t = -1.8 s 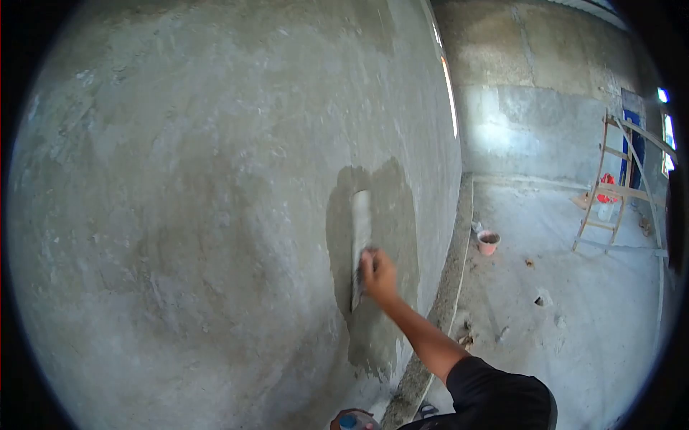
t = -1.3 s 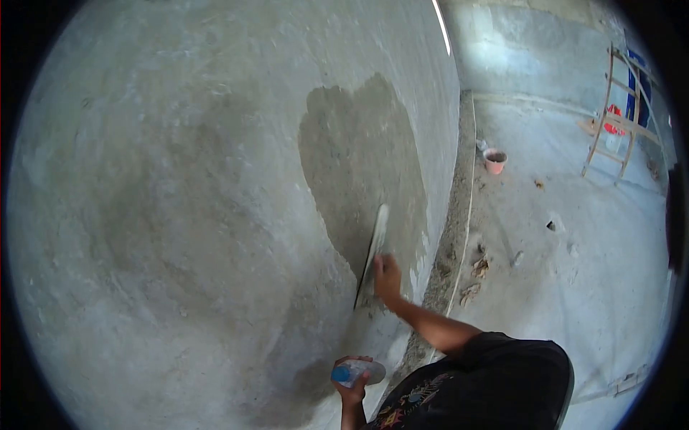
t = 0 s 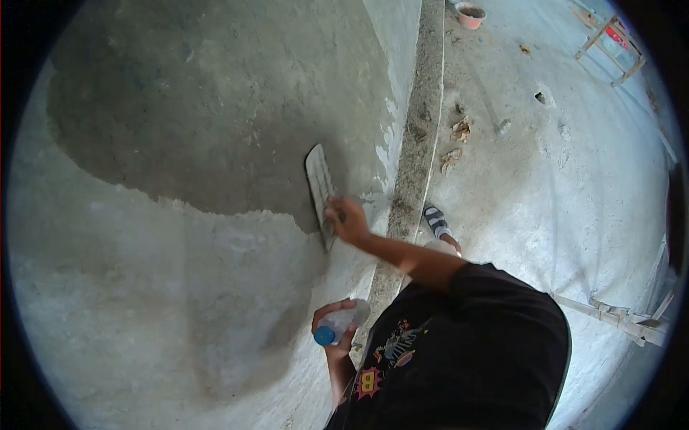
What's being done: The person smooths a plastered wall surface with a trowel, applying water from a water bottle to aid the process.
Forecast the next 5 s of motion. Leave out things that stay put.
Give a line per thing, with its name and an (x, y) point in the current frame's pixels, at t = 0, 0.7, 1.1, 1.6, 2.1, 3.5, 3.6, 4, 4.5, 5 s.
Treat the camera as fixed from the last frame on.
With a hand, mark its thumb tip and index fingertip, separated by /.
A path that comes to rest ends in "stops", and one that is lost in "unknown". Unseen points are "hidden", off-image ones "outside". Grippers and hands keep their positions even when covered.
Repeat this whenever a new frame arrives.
metal plastering trowel: (321, 197) (486, 219) (510, 252) (506, 234) (501, 227) (462, 242) (489, 252) (523, 251) (502, 238) (316, 226)
clear plastic water bottle with blue cap: (342, 321) (386, 227) (397, 191) (398, 204) (409, 219) (380, 274) (390, 243) (386, 189) (393, 261) (318, 368)
left hand: (354, 321)/(334, 304) (364, 205)/(374, 204) (369, 174)/(386, 171) (368, 192)/(384, 187) (381, 205)/(396, 201) (353, 257)/(369, 247) (355, 225)/(374, 214) (339, 181)/(362, 167) (382, 253)/(376, 237) (334, 374)/(321, 353)
right hand: (332, 206)/(335, 201) (483, 216)/(486, 218) (510, 247)/(513, 251) (507, 230)/(510, 233) (501, 223)/(504, 225) (463, 240)/(464, 242) (489, 248)/(490, 248) (527, 245)/(526, 246) (505, 228)/(504, 228) (327, 239)/(326, 228)

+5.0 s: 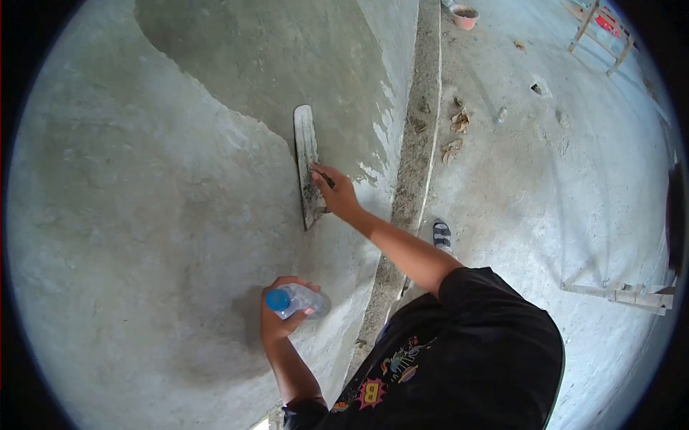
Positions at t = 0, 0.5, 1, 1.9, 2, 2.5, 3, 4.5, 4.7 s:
metal plastering trowel: (309, 167) (336, 181) (312, 158) (353, 129) (335, 112) (303, 113) (326, 122) (331, 170) (300, 166)
clear plastic water bottle with blue cap: (297, 301) (303, 280) (336, 263) (343, 250) (347, 249) (361, 263) (360, 268) (359, 277) (362, 276)
left hand: (314, 309)/(303, 284) (317, 300)/(305, 268) (349, 279)/(341, 255) (353, 266)/(349, 241) (357, 266)/(352, 241) (372, 280)/(368, 254) (369, 282)/(368, 258) (369, 290)/(368, 263) (370, 292)/(368, 265)
right hand: (319, 177)/(319, 171) (340, 180)/(337, 186) (327, 165)/(328, 159) (349, 126)/(349, 132) (338, 126)/(339, 131) (324, 126)/(328, 130) (331, 127)/(335, 132) (339, 179)/(341, 175) (325, 167)/(329, 164)

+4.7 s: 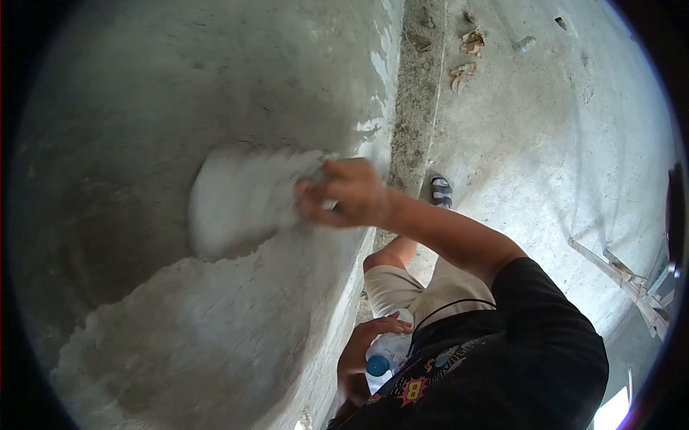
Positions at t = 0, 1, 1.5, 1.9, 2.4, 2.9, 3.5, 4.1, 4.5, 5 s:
metal plastering trowel: (258, 199) (335, 119) (184, 71) (205, 120) (195, 182) (303, 99) (247, 165) (307, 82) (268, 159) (317, 108)
clear plastic water bottle with blue cap: (390, 344) (385, 330) (389, 330) (399, 326) (402, 333) (397, 333) (409, 332) (412, 342) (408, 339) (417, 337)
left hand: (401, 361)/(398, 333) (402, 351)/(395, 322) (405, 350)/(398, 318) (412, 346)/(412, 316) (411, 340)/(411, 313) (413, 343)/(406, 317) (418, 344)/(420, 319) (425, 357)/(424, 330) (417, 351)/(417, 327) (431, 355)/(430, 326)
right hand: (309, 187)/(315, 180) (337, 141)/(343, 145) (252, 124)/(273, 113) (268, 165)/(285, 152) (254, 172)/(273, 157) (322, 124)/(333, 126) (303, 155)/(313, 145) (296, 147)/(312, 136) (311, 174)/(318, 160) (325, 145)/(335, 143)

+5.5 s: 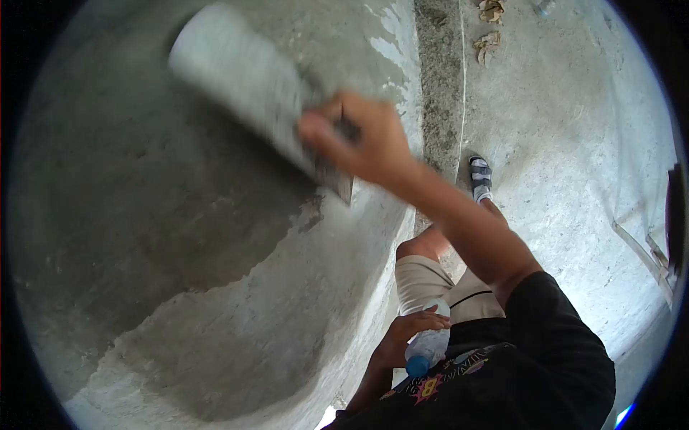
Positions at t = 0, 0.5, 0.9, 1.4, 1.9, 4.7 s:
metal plastering trowel: (267, 99) (269, 211) (301, 283) (283, 311) (235, 150) (349, 155)
clear plastic water bottle with blue cap: (428, 340) (440, 340) (441, 335) (442, 337) hidden hidden
left hand: (436, 357)/(441, 328) (444, 362)/(456, 330) stops
right hand: (300, 154)/(310, 134) (314, 232)/(319, 213) (333, 292)/(330, 275) (313, 303)/(316, 289) (270, 182)/(290, 167) (355, 150)/(362, 161)

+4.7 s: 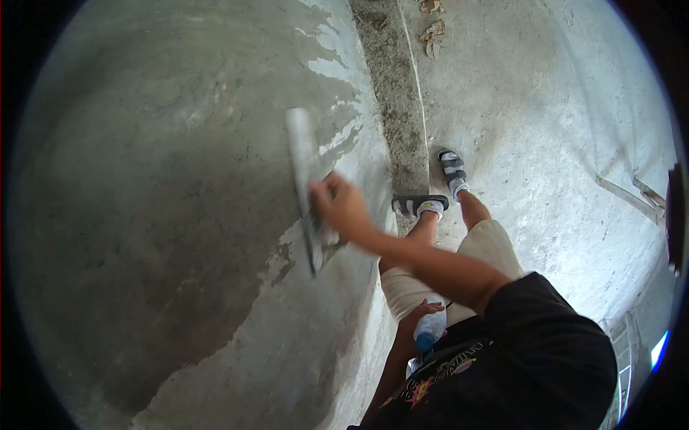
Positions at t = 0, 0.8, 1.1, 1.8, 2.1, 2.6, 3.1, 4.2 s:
metal plastering trowel: (308, 190) (293, 174) (304, 158) (274, 217) (442, 133) (527, 185) (522, 228) (461, 157)
clear plastic water bottle with blue cap: hidden hidden hidden (434, 327) (427, 323) (420, 205) (387, 60) (412, 274)
right hand: (313, 185)/(322, 193) (299, 169)/(311, 176) (295, 167)/(311, 172) (303, 228)/(309, 219) (439, 137)/(448, 136) (523, 176)/(531, 179) (519, 221)/(526, 224) (465, 154)/(462, 149)

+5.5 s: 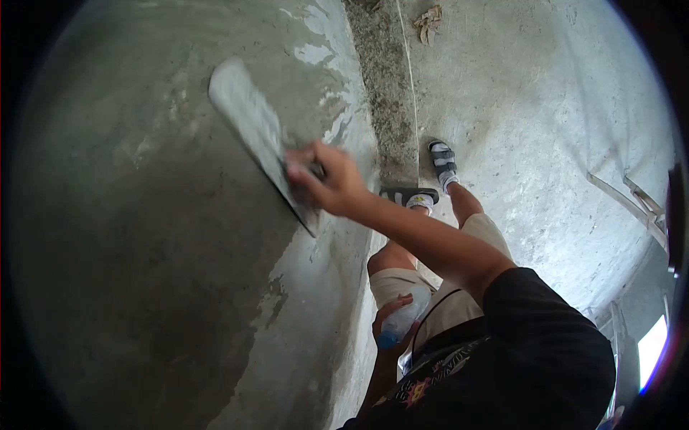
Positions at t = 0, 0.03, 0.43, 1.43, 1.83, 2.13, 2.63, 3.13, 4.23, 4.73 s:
metal plastering trowel: (266, 145) (269, 155) (310, 160) (328, 133) (324, 140) (290, 193) (314, 156) (322, 140) (329, 146) (304, 140)
clear plastic water bottle with blue cap: (403, 316) (402, 317) (394, 321) hidden hidden (400, 322) (413, 323) (428, 321) (416, 325) (418, 324)
right hand: (292, 171)/(295, 150) (302, 163)/(305, 149) (321, 172)/(323, 161) (326, 130)/(337, 136) (324, 140)/(333, 145) (306, 203)/(314, 192) (309, 163)/(320, 161) (322, 134)/(335, 140) (328, 137)/(334, 145) (312, 145)/(321, 147)

